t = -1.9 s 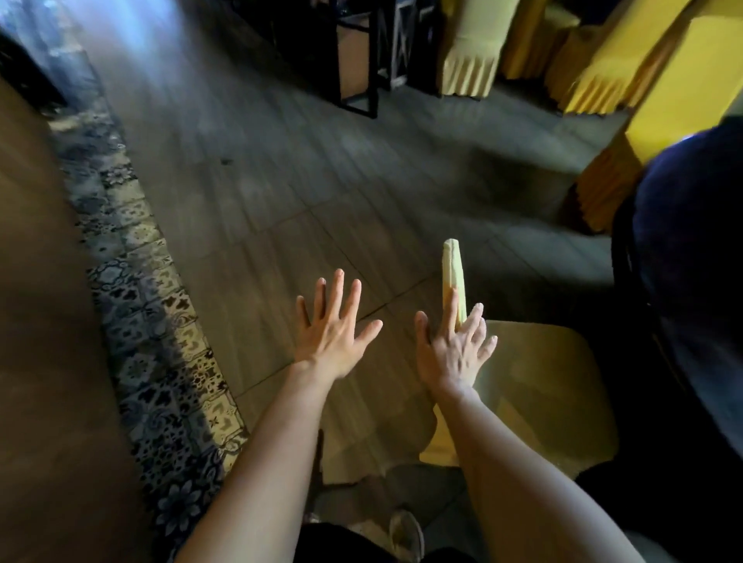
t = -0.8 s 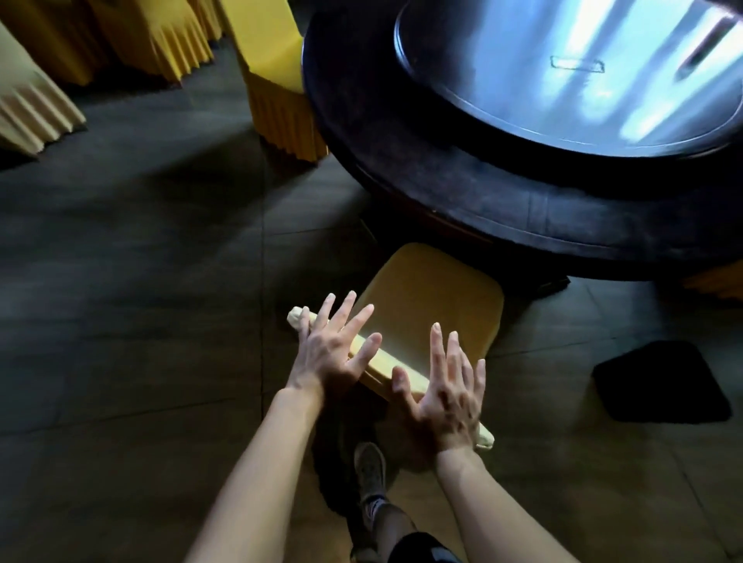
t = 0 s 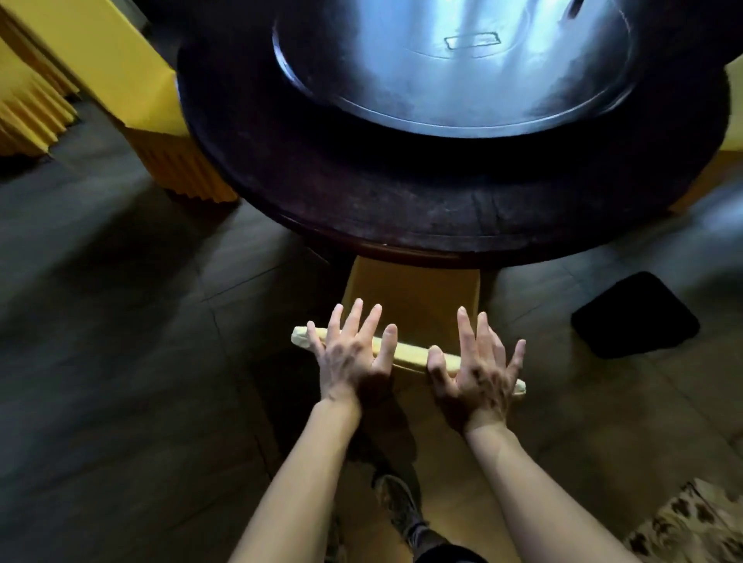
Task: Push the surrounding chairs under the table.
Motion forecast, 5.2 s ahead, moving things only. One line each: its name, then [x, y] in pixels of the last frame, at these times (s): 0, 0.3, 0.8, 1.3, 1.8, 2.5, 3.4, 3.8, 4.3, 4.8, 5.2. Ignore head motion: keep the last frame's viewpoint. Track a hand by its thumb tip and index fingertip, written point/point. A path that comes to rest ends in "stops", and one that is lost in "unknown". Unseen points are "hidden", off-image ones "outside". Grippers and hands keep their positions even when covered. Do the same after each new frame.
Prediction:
pale yellow covered chair: [411, 331] [422, 323] [456, 300] [483, 297] [488, 290] [455, 299] stops
left hand: [391, 329]/[379, 306] [419, 307]/[402, 287] [458, 251]/[436, 237] [516, 246]/[483, 242] [501, 260]/[467, 241] [161, 198]/[134, 175] outside outside outside outside outside
right hand: [437, 349]/[460, 316] [465, 324]/[489, 298] [508, 265]/[520, 245] [570, 252]/[561, 234] [528, 249]/[530, 233] [189, 181]/[217, 140] [4, 107]/[21, 72] outside/[0, 23] outside outside outside

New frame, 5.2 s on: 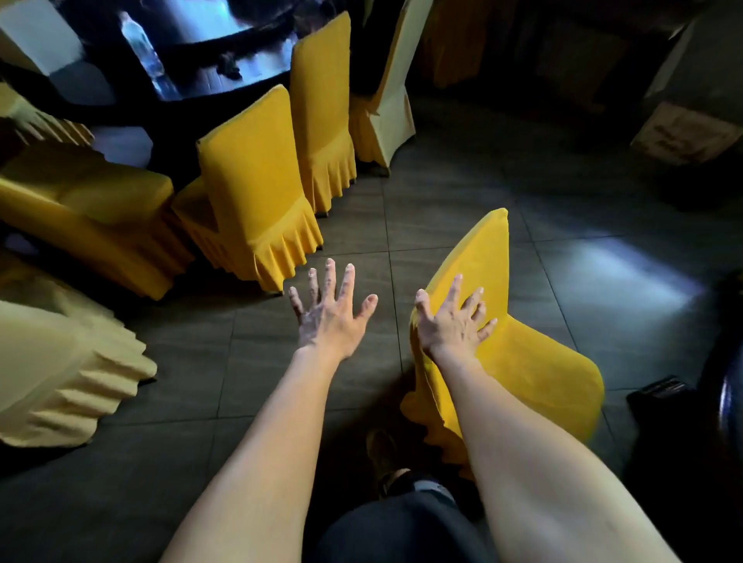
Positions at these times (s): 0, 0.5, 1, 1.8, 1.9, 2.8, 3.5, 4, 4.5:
golden yellow covered chair: [499, 342] [499, 342] [499, 342] [486, 345] [486, 345] [562, 382] [644, 436] [678, 467] [681, 453]
left hand: [371, 294]/[347, 263] [421, 232]/[413, 209] [485, 253]/[513, 246] [491, 260]/[504, 270] [491, 262]/[504, 270] [590, 324]/[595, 325] [727, 409]/[719, 403] outside outside
right hand: [423, 294]/[462, 279] [440, 264]/[470, 276] [459, 268]/[481, 303] [475, 271]/[490, 313] [476, 275]/[490, 315] [572, 354]/[594, 391] [720, 453]/outside outside outside

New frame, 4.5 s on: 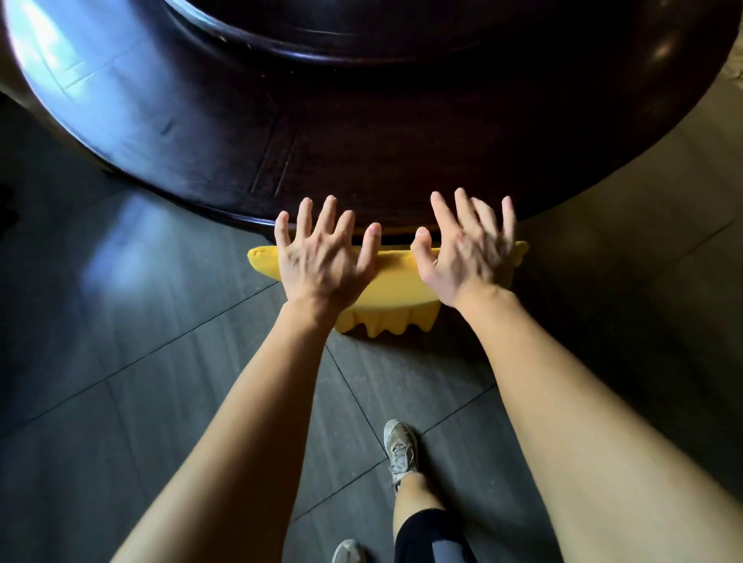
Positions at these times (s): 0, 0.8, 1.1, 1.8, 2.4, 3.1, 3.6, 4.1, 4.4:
golden yellow covered chair: [392, 279] outside stops
left hand: [372, 228]/[348, 223] outside outside outside outside outside outside outside outside
right hand: [422, 229]/[440, 195] outside/[15, 75] outside outside outside outside outside outside outside

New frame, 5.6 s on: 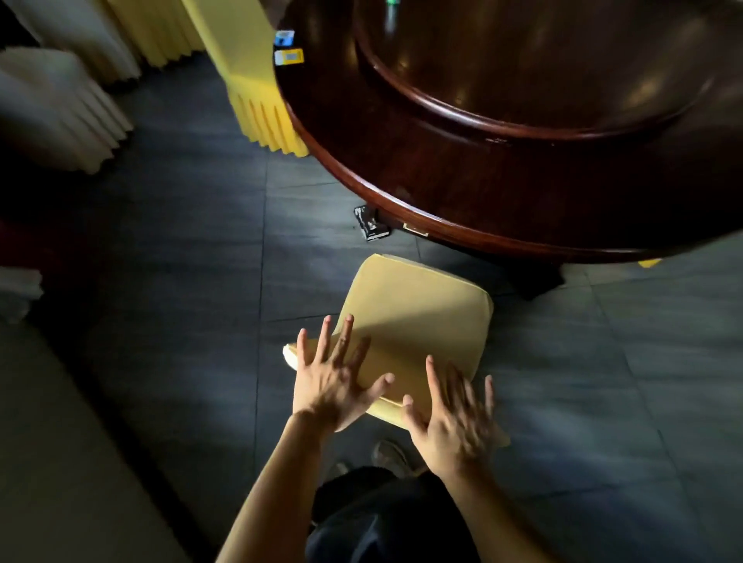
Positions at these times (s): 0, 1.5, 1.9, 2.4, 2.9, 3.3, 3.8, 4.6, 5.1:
beige covered chair: [406, 354] [425, 316] [438, 295] [448, 277] [444, 277] [438, 279] outside stops
left hand: [392, 373]/[367, 334] [420, 278]/[410, 252] [445, 235]/[433, 217] [462, 196]/[445, 189] [462, 200]/[444, 193] [443, 203]/[428, 185] [297, 149]/[281, 128] [104, 60]/[82, 40] outside
right hand: [411, 395]/[434, 360] [440, 308]/[469, 289] [468, 258]/[494, 240] [485, 218]/[509, 203] [486, 219]/[508, 203] [474, 212]/[506, 189] [335, 157]/[358, 128] [128, 44]/[155, 21] outside

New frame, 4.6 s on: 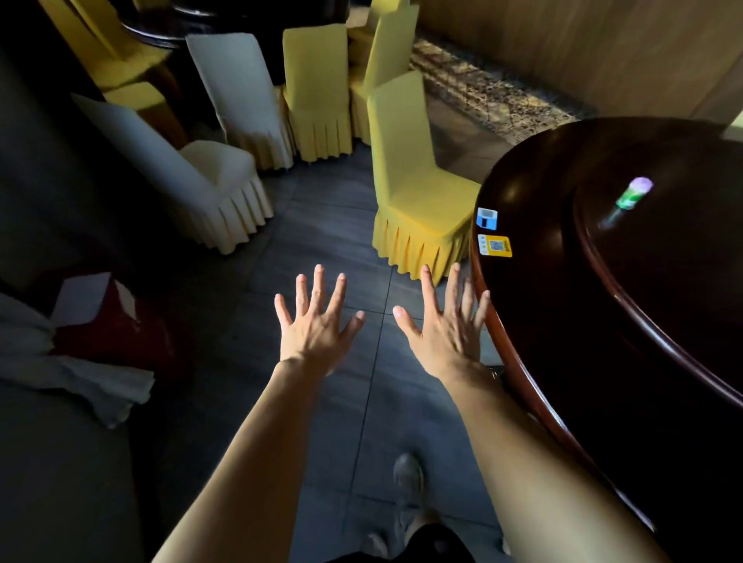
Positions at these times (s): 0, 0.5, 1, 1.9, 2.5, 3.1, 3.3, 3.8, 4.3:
left hand: [361, 310]/[339, 274] [344, 191]/[326, 168] [321, 145]/[307, 127] [318, 83]/[311, 71] [364, 60]/[363, 52] [404, 75]/[417, 81] [404, 76]/[417, 85] [409, 83]/[423, 93] [426, 89]/[440, 99]
right hand: [400, 305]/[428, 268] [378, 186]/[403, 162] [350, 138]/[370, 124] [342, 83]/[362, 75] [378, 77]/[397, 82] [393, 77]/[404, 95] [396, 79]/[404, 95] [399, 85]/[402, 99] [416, 93]/[420, 105]

